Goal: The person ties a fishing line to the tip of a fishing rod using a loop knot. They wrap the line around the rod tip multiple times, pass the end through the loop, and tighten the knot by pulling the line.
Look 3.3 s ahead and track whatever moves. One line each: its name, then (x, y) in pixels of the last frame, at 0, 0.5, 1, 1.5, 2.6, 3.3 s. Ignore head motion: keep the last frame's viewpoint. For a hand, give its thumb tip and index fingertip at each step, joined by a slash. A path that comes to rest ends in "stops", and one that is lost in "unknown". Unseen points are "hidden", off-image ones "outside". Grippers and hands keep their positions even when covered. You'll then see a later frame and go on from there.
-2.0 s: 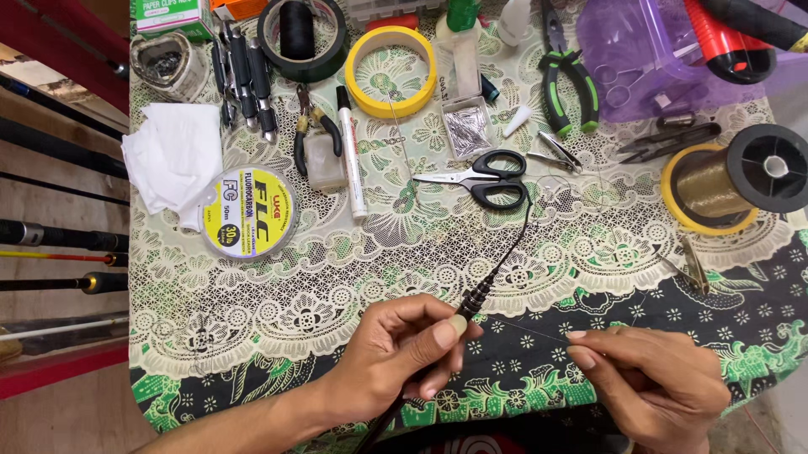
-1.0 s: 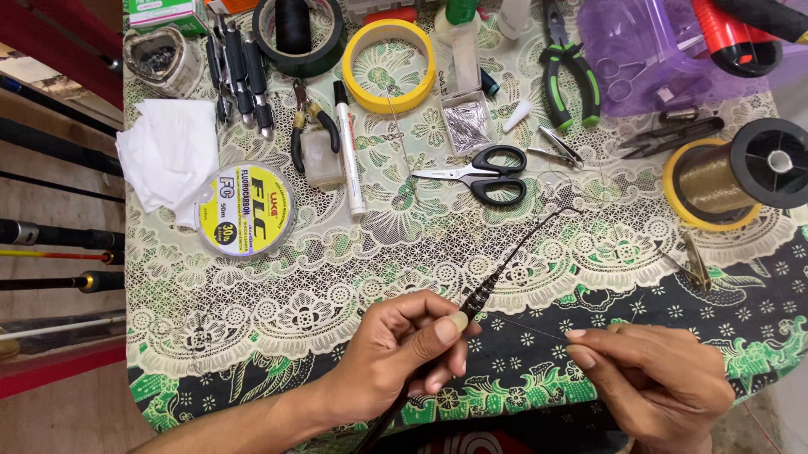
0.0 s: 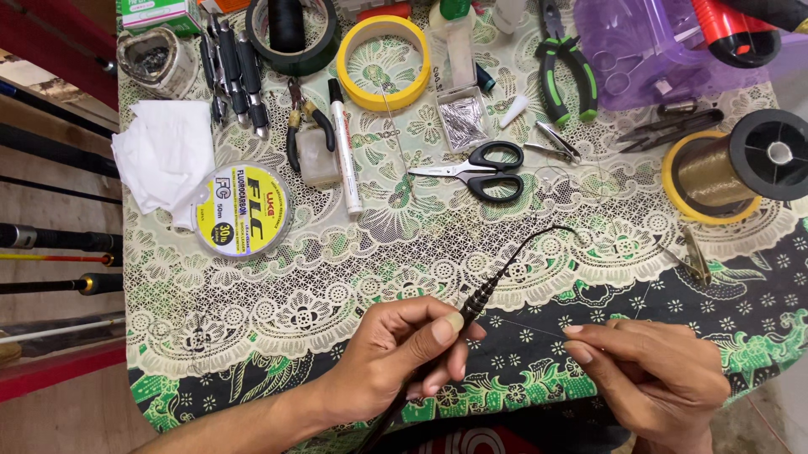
thin clear fishing line: (535, 329) (531, 329) (532, 332) (527, 331) (521, 329) (519, 324)
left hand: (456, 329)/(474, 342) (461, 339)/(451, 339) (460, 339)/(447, 332) (456, 333)/(469, 340) (477, 354)/(459, 338) (481, 353)/(470, 306)
right hand: (568, 337)/(574, 329) (562, 335)/(571, 326) (565, 343)/(574, 337) (557, 338)/(566, 330) (545, 335)/(552, 327) (542, 332)/(545, 324)

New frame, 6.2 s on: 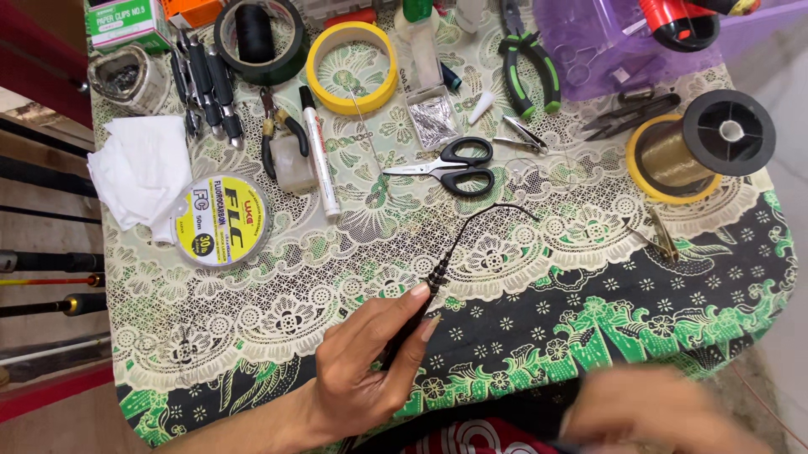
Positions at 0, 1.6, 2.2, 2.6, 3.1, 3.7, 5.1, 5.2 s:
brass-colored nail clipper: (663, 235) (663, 235) (663, 235) (663, 235) (663, 235) (689, 236) (682, 244) (682, 244)
right hand: (586, 419)/(578, 383) (782, 70)/(787, 56) unknown

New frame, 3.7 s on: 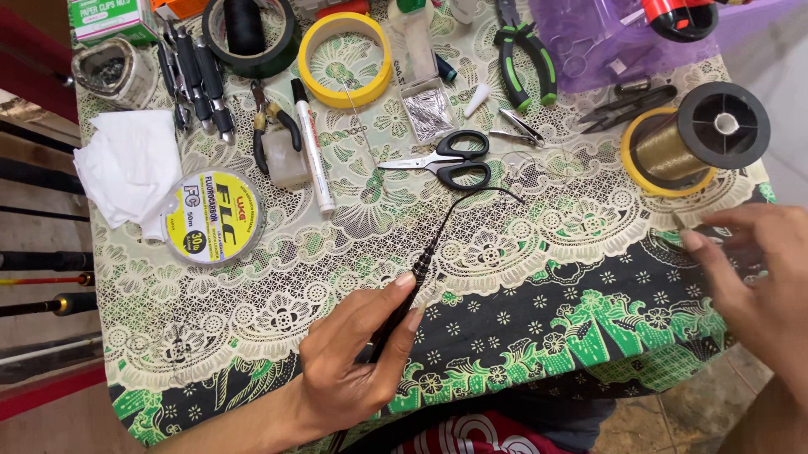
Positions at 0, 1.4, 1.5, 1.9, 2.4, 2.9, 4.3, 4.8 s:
black telescopic fishing rod: (399, 308) (401, 317) (401, 317) (402, 318) (406, 316) (407, 315) (420, 313) (415, 315)
thin clear fishing line: hidden (440, 289) (444, 288) (440, 287) (444, 281) (450, 295) (474, 298) (470, 296)
left hand: (416, 316)/(402, 282) (416, 317)/(406, 290) (415, 317)/(408, 290) (416, 318)/(410, 290) (418, 316)/(411, 291) (421, 318)/(411, 291) (416, 330)/(420, 270) (425, 330)/(412, 320)
right hand: (691, 237)/(713, 219) (473, 299)/(431, 282) (468, 292)/(433, 283) (455, 277)/(445, 278) (463, 277)/(454, 283) (474, 302)/(466, 257) (508, 299)/(502, 230) (509, 303)/(501, 227)

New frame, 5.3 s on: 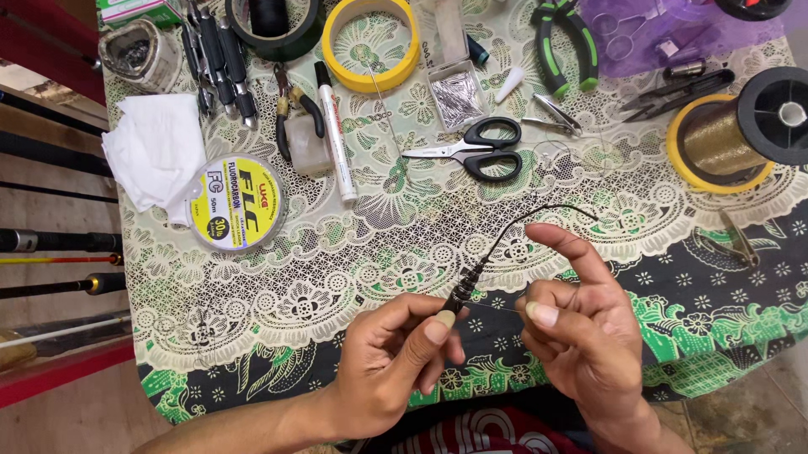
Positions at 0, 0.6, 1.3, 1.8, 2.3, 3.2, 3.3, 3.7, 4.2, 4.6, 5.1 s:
black telescopic fishing rod: (444, 319) (442, 316) (442, 316) (445, 316) (440, 326) (430, 325) (429, 323) (417, 324) stops
left hand: (437, 327)/(456, 319) (440, 321)/(458, 320) (440, 321)/(461, 315) (441, 325)/(457, 310) (430, 299)/(480, 329) (437, 303)/(464, 344) (435, 302)/(462, 341) (421, 297)/(452, 340) (414, 295)/(446, 338) (414, 293)/(446, 337) (419, 300)/(448, 340)
right hand: (534, 309)/(531, 227) (545, 306)/(540, 225) (545, 305)/(539, 228) (530, 304)/(526, 228) (522, 304)/(516, 230) (511, 310)/(499, 250) (508, 318)/(497, 268) (482, 347)/(486, 295) outside/(539, 403) (586, 356)/(568, 337) (469, 318)/(482, 320)

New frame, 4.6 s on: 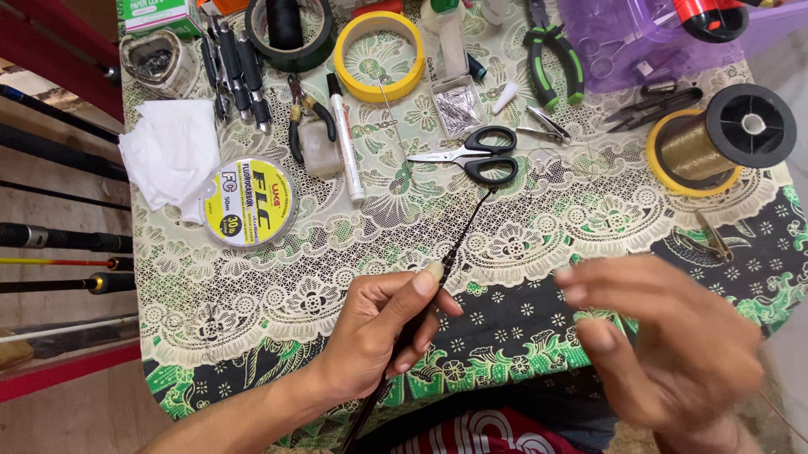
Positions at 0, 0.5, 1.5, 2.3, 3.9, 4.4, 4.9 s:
right hand: (591, 312)/(574, 301) (488, 283)/(498, 288) (495, 221)/(493, 224) (480, 196)/(479, 192) unknown

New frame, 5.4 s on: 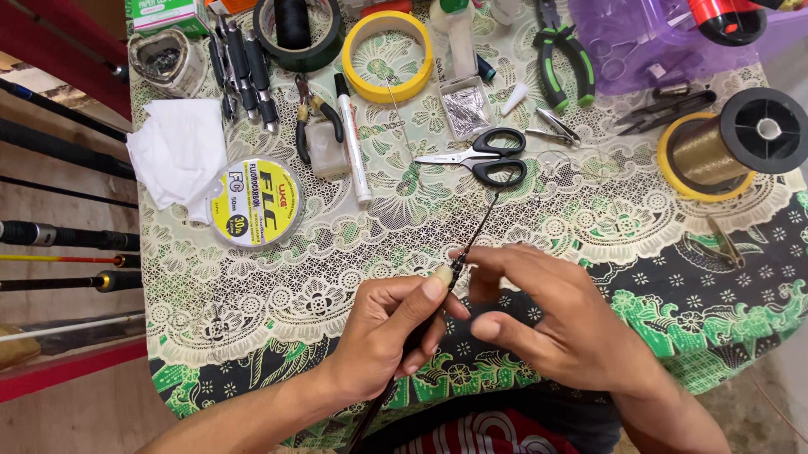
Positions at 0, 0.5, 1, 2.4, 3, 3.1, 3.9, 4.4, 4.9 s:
thin clear fishing line: (467, 284) (465, 303) (472, 299) (485, 297) (503, 298) (504, 298) (520, 295) stops
left hand: (440, 281)/(464, 320) (440, 281)/(466, 314) (443, 279)/(464, 317) (441, 282)/(471, 323) (473, 324)/(436, 302) (470, 319)/(437, 302) (463, 309)/(440, 315) (469, 320)/(444, 303) (469, 316)/(440, 305)
right hand: (473, 326)/(461, 256) (475, 327)/(464, 311) (486, 320)/(485, 310) (510, 320)/(500, 302) (532, 307)/(532, 303) (536, 306)/(539, 302) (555, 306)/(558, 300) (550, 309)/(554, 301) (554, 318)/(555, 307)

